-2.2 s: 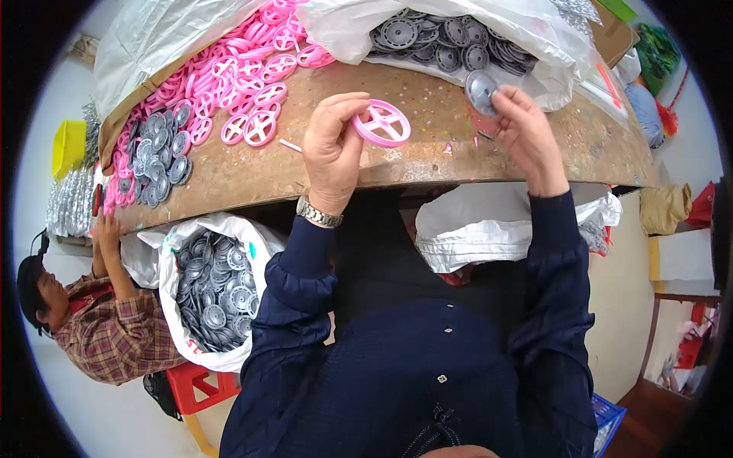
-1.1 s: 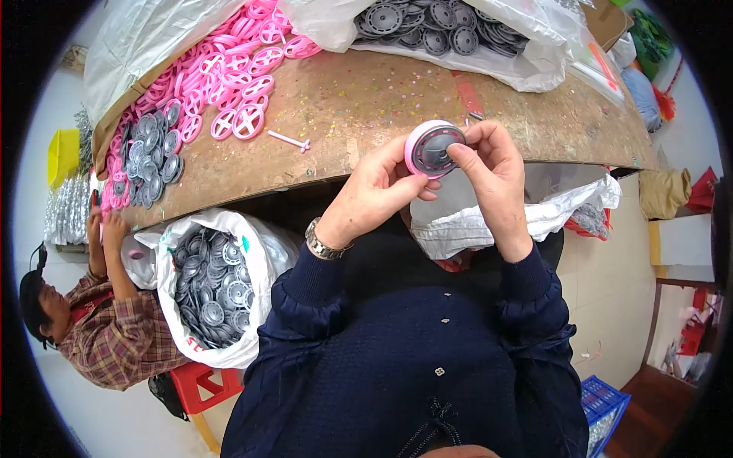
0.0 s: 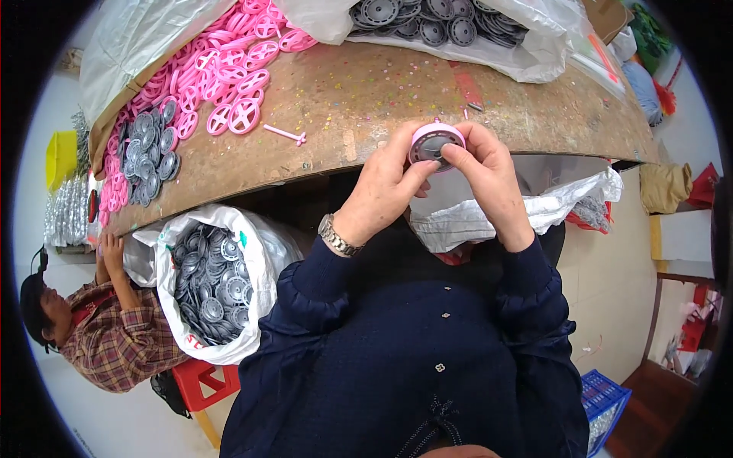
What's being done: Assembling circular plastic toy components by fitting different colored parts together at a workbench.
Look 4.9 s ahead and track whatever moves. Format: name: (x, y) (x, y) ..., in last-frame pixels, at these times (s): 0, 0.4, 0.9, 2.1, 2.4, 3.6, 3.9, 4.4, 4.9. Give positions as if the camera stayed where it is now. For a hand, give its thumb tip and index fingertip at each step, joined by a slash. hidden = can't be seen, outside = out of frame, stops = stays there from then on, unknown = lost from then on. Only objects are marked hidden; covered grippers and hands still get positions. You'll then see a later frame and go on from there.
pink spoked wheel ring: (436, 144) (445, 152) (489, 155) hidden hidden hidden hidden hidden hidden
gray hubcap disc: (436, 149) (445, 159) (489, 162) hidden hidden hidden hidden hidden hidden
pink spoked wheel ring: (244, 116) (244, 116) (244, 116) (374, 112) (375, 108) (421, 119) (425, 125) (438, 135) (442, 138)
gray hubcap disc: (462, 31) (462, 31) (462, 31) (462, 29) (463, 33) (424, 117) (425, 133) (438, 140) (442, 144)
left hand: (434, 163)/(433, 135) (438, 173)/(436, 132) (355, 118)/(331, 79) (392, 135)/(365, 77) (393, 134)/(363, 69) (413, 126)/(413, 106) (410, 128)/(416, 117) (432, 144)/(433, 119) (433, 157)/(430, 113)
right hand: (442, 145)/(440, 140) (444, 156)/(440, 145) (494, 166)/(492, 151) (459, 35)/(474, 18) (467, 34)/(480, 24) (432, 128)/(433, 93) (435, 134)/(433, 110) (447, 131)/(445, 126) (453, 154)/(451, 130)

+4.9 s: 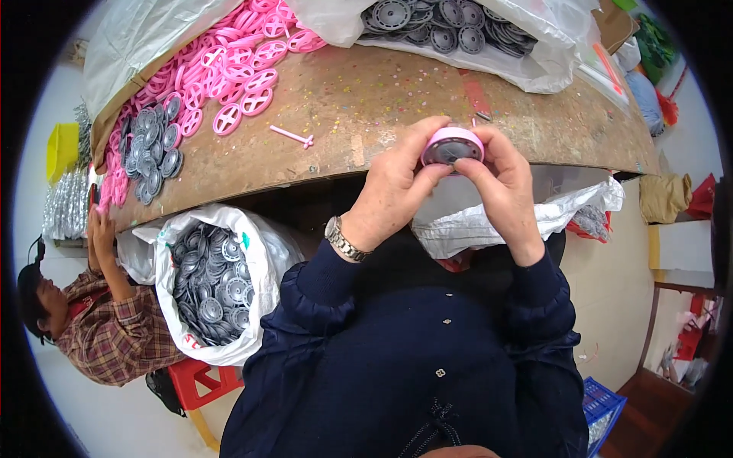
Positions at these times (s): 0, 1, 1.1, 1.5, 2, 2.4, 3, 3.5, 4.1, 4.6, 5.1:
pink spoked wheel ring: (257, 101) (345, 94) (382, 102) (412, 104) (398, 103) (400, 104) (398, 105) (431, 108) (452, 139) (456, 140) (460, 142)
gray hubcap disc: (471, 40) (471, 40) (471, 40) (471, 40) (471, 40) (473, 42) (498, 37) (443, 105) (453, 147) (456, 144) (460, 147)
left hand: (441, 165)/(440, 122) (341, 113)/(339, 105) (370, 127)/(371, 116) (399, 124)/(391, 92) (384, 106)/(391, 101) (385, 109)/(391, 103) (387, 107)/(392, 101) (416, 112)/(420, 103) (433, 143)/(441, 129) (448, 159)/(444, 117) (449, 161)/(446, 117)
right hand: (461, 163)/(460, 139) (474, 140)/(466, 130) (462, 111)/(452, 105) (429, 104)/(425, 97) (473, 39)/(487, 32) (469, 44)/(486, 35) (504, 40)/(514, 36) (455, 107)/(462, 109) (458, 142)/(456, 132) (461, 141)/(459, 132) (467, 156)/(465, 137)

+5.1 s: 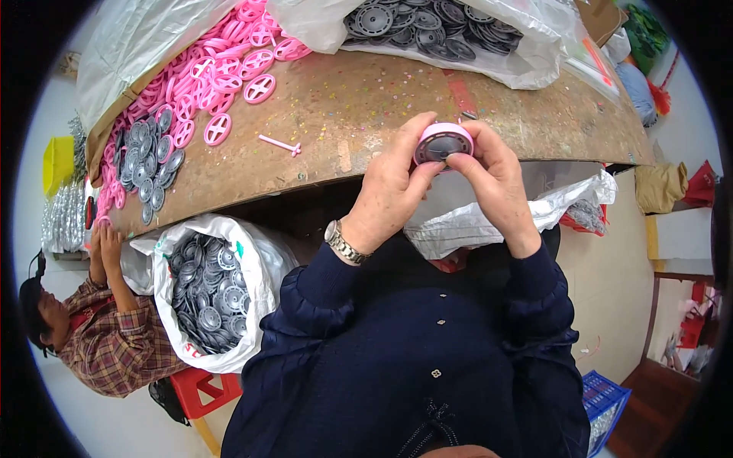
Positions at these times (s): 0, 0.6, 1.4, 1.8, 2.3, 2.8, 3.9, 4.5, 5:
pink spoked wheel ring: (260, 88) (259, 88) (305, 92) (371, 110) (412, 118) (433, 132) (439, 140) (441, 144) (474, 163)
gray hubcap disc: hidden hidden hidden hidden (450, 86) (436, 131) (437, 146) (440, 147) (472, 167)
left hand: (435, 163)/(431, 118) (277, 92)/(256, 87) (318, 100)/(291, 77) (384, 130)/(357, 85) (420, 143)/(397, 77) (434, 153)/(429, 82) (433, 152)/(431, 121) (438, 160)/(430, 118) (451, 185)/(449, 131)
right hand: (453, 156)/(451, 137) (513, 187)/(514, 170) (453, 56)/(469, 51) (471, 49)/(475, 55) (474, 72)/(466, 76) (453, 114)/(452, 121) (450, 149)/(446, 134) (451, 146)/(449, 142) (479, 165)/(477, 154)

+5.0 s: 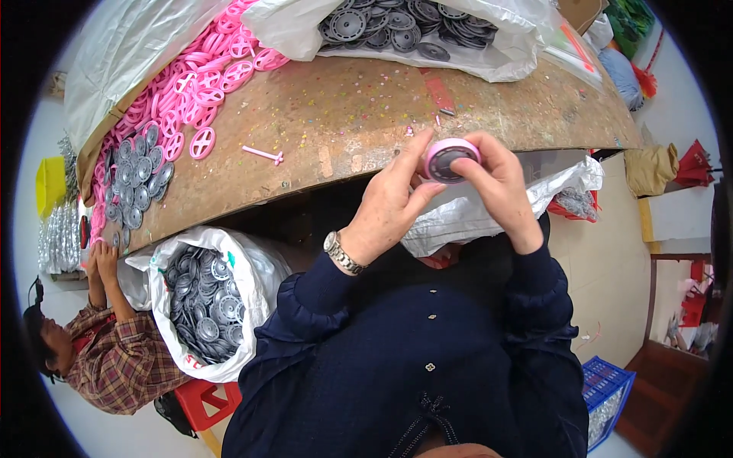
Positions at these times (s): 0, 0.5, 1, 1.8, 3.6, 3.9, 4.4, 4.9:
pink spoked wheel ring: (269, 60) (269, 60) (269, 57) (264, 69) (399, 155) (409, 162) (417, 166) (409, 161)
gray hubcap disc: (433, 52) (433, 52) (432, 49) (412, 76) (404, 160) (411, 163) (416, 168) (410, 159)
left hand: (431, 183)/(425, 130) (345, 131)/(344, 114) (279, 70)/(263, 55) (279, 79)/(265, 76) (388, 157)/(393, 141) (401, 168)/(404, 147) (415, 175)/(410, 147) (403, 174)/(392, 126)
right hand: (457, 161)/(456, 150) (494, 140)/(499, 137) (428, 63)/(441, 48) (427, 81)/(433, 84) (417, 154)/(423, 132) (424, 157)/(426, 140) (426, 157)/(430, 152) (423, 167)/(421, 138)

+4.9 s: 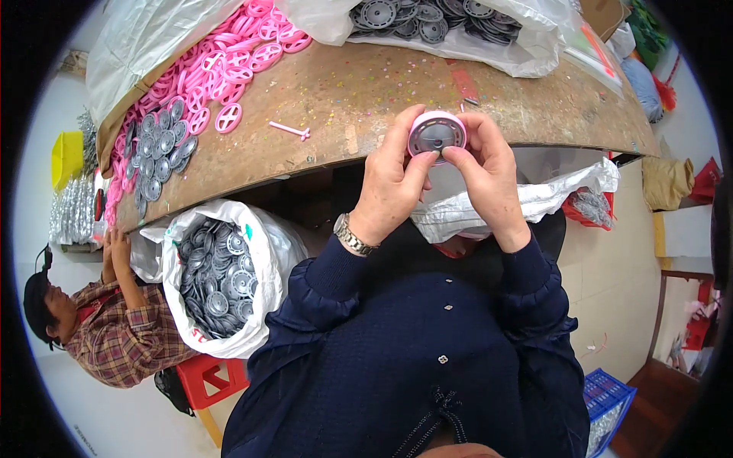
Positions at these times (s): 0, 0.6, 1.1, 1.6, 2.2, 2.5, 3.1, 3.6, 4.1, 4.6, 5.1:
pink spoked wheel ring: (436, 135) (469, 146) hidden hidden hidden hidden hidden hidden hidden hidden hidden
gray hubcap disc: (436, 139) (469, 153) hidden hidden hidden hidden hidden hidden hidden hidden hidden
pink spoked wheel ring: (228, 118) (228, 118) (227, 116) (322, 93) (371, 103) (371, 105) (408, 115) (418, 116) (431, 129) (434, 132) (444, 130)
gray hubcap disc: hidden hidden hidden hidden (437, 29) (446, 26) (413, 116) (422, 120) (433, 141) (435, 139) (444, 137)
left hand: (428, 155)/(420, 109) (408, 146)/(395, 96) (243, 109)/(219, 109) (340, 103)/(302, 67) (389, 126)/(355, 75) (390, 126)/(355, 73) (421, 138)/(402, 72) (409, 120)/(413, 108) (420, 136)/(426, 123) (436, 150)/(429, 113) (441, 150)/(438, 111)
right hand: (447, 149)/(447, 122) (468, 152)/(469, 145) (508, 183)/(511, 169) (462, 46)/(465, 42) (437, 19)/(438, 9) (458, 23)/(463, 21) (421, 102)/(425, 104) (437, 110)/(443, 103) (444, 132)/(438, 121) (444, 131)/(440, 123) (456, 142)/(454, 121)

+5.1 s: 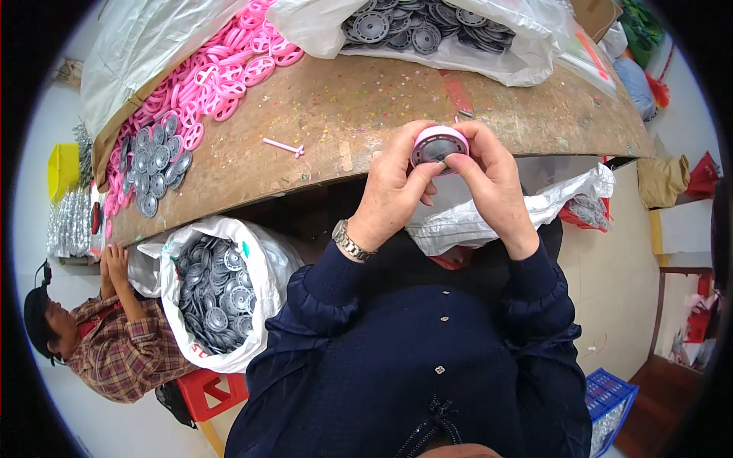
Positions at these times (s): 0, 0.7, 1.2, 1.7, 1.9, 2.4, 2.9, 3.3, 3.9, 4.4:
handful of gray hubcap discs: (380, 26) (383, 23) (385, 37) (380, 71) (375, 75) stops
handful of pink wheel rings: hidden hidden hidden hidden (283, 50) (279, 48) (286, 61) (315, 84) (320, 91) (312, 96)
pink spoked wheel ring: hidden hidden hidden hidden hidden hidden (253, 75) (253, 108) stops
left hand: (437, 165)/(433, 126) (398, 40)/(359, 23) (397, 69)/(373, 43) (415, 119)/(406, 80) (408, 111)/(401, 81) (300, 56)/(284, 41) (306, 73)/(293, 52) (312, 127)/(306, 98) (323, 99)/(311, 82) (299, 89)/(299, 91)
right hand: (452, 157)/(449, 136) (511, 188)/(511, 170) (475, 129)/(471, 114) (419, 103)/(424, 99) (423, 100)/(427, 99) (434, 103)/(437, 106) (431, 111)/(435, 112) unknown

